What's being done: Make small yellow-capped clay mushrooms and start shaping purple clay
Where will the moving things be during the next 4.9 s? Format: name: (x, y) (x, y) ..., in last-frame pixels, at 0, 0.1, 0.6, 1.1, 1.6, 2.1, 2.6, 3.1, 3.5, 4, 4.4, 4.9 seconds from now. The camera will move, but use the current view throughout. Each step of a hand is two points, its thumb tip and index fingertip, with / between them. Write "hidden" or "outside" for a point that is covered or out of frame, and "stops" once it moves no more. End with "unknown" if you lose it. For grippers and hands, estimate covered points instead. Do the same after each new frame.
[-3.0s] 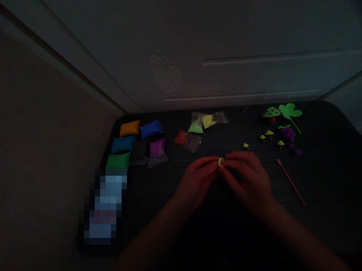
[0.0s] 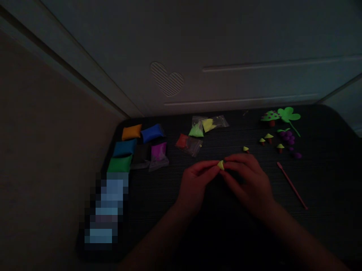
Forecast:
left hand: (218, 168)/(218, 162) (219, 168)/(218, 163) (220, 167)/(219, 164) (218, 166)/(218, 163) (220, 169)/(219, 164) (219, 167)/(219, 170) (219, 167)/(220, 169) (219, 167)/(220, 166) (218, 168)/(220, 165) (219, 169)/(219, 164) (221, 171)/(220, 165) (220, 170)/(219, 167)
right hand: (224, 173)/(222, 166) (225, 172)/(222, 167) (226, 173)/(223, 168) (224, 174)/(223, 169) (224, 175)/(223, 169) (224, 178)/(224, 171) (225, 176)/(224, 172) (225, 176)/(224, 172) (225, 177)/(223, 171) (226, 176)/(224, 171) stops

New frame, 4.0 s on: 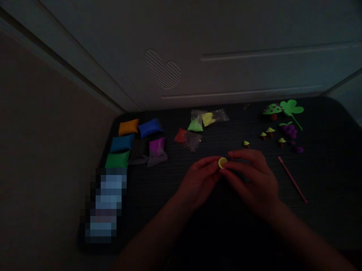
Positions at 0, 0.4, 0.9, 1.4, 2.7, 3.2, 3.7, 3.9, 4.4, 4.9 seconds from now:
right hand: (226, 171)/(224, 166) (227, 171)/(224, 167) (227, 172)/(225, 168) (226, 174)/(226, 169) (228, 173)/(225, 169) (226, 174)/(226, 170) (227, 174)/(225, 168) (227, 173)/(226, 168) (228, 163)/(223, 163) (226, 171)/(223, 164)

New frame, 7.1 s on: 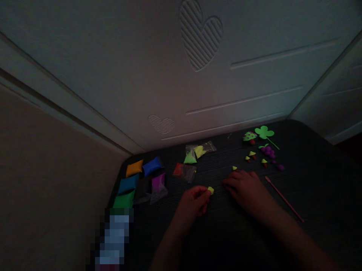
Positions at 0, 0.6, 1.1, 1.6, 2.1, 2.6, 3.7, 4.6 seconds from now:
yellow clay mushroom cap: (210, 190) (205, 195) stops
clear bag of red-brown clay: (184, 172) (184, 172) (189, 176) (189, 176) (205, 185) (207, 184) (209, 194) (207, 193)
left hand: (211, 190)/(211, 195) (188, 186)/(189, 175) (189, 189)/(196, 170) (192, 190)/(194, 170) (206, 193)/(210, 176) (201, 190)/(203, 179) (206, 199)/(206, 190) (210, 201)/(210, 197)
right hand: (228, 186)/(222, 186) (224, 185)/(224, 186) (222, 185)/(219, 182) (218, 189)/(212, 185) (214, 200)/(208, 191) (225, 188)/(214, 189) (214, 203)/(205, 194) (216, 202)/(210, 201)

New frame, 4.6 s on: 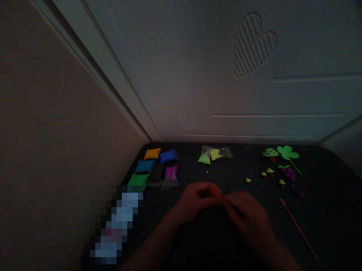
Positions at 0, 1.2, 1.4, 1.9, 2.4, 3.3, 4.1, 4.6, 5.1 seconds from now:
clear bag of red-brown clay: (218, 196) (217, 191) (217, 195) (203, 173) (197, 169) stops
small red-brown clay piece: hidden hidden hidden (264, 186) (236, 190) (244, 195) (220, 186) (226, 191) (223, 194)
left hand: (221, 203)/(221, 200) (214, 196)/(214, 191) (216, 201)/(215, 198) (200, 178)/(198, 165) (192, 167)/(190, 159) (237, 191)/(238, 193) (219, 187)/(222, 184) (224, 195)/(230, 188) (221, 197)/(221, 187)
right hand: (225, 207)/(219, 204) (231, 200)/(224, 188) (227, 205)/(218, 194) (262, 188)/(259, 183) (249, 195)/(242, 185) (246, 191)/(242, 194) (227, 186)/(219, 183) (225, 192)/(227, 184) (227, 195)/(223, 187)

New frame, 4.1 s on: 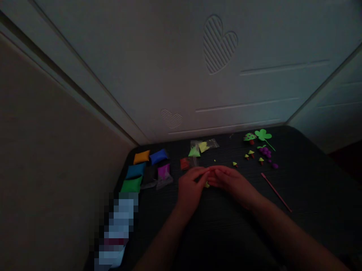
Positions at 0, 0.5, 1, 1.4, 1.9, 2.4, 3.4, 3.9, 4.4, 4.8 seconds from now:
small red-brown clay piece: (210, 172) (216, 175) (213, 177) (209, 179) (212, 175) (212, 174) (218, 185) (221, 191) (223, 195) (224, 197)
left hand: (209, 173)/(212, 170) (214, 178)/(219, 172) (212, 180)/(211, 172) (206, 175)/(205, 178) (209, 175)/(208, 172) (210, 174)/(215, 168) (192, 166)/(213, 158) (195, 161)/(214, 157) (203, 179)/(206, 169) (202, 178)/(205, 168)
right hand: (215, 170)/(209, 169) (215, 175)/(216, 169) (217, 177)/(213, 172) (221, 172)/(215, 171) (218, 180)/(213, 173) (216, 181)/(211, 171) (217, 226)/(208, 197) (225, 198)/(221, 193) (228, 206)/(222, 192) (233, 213)/(222, 197)

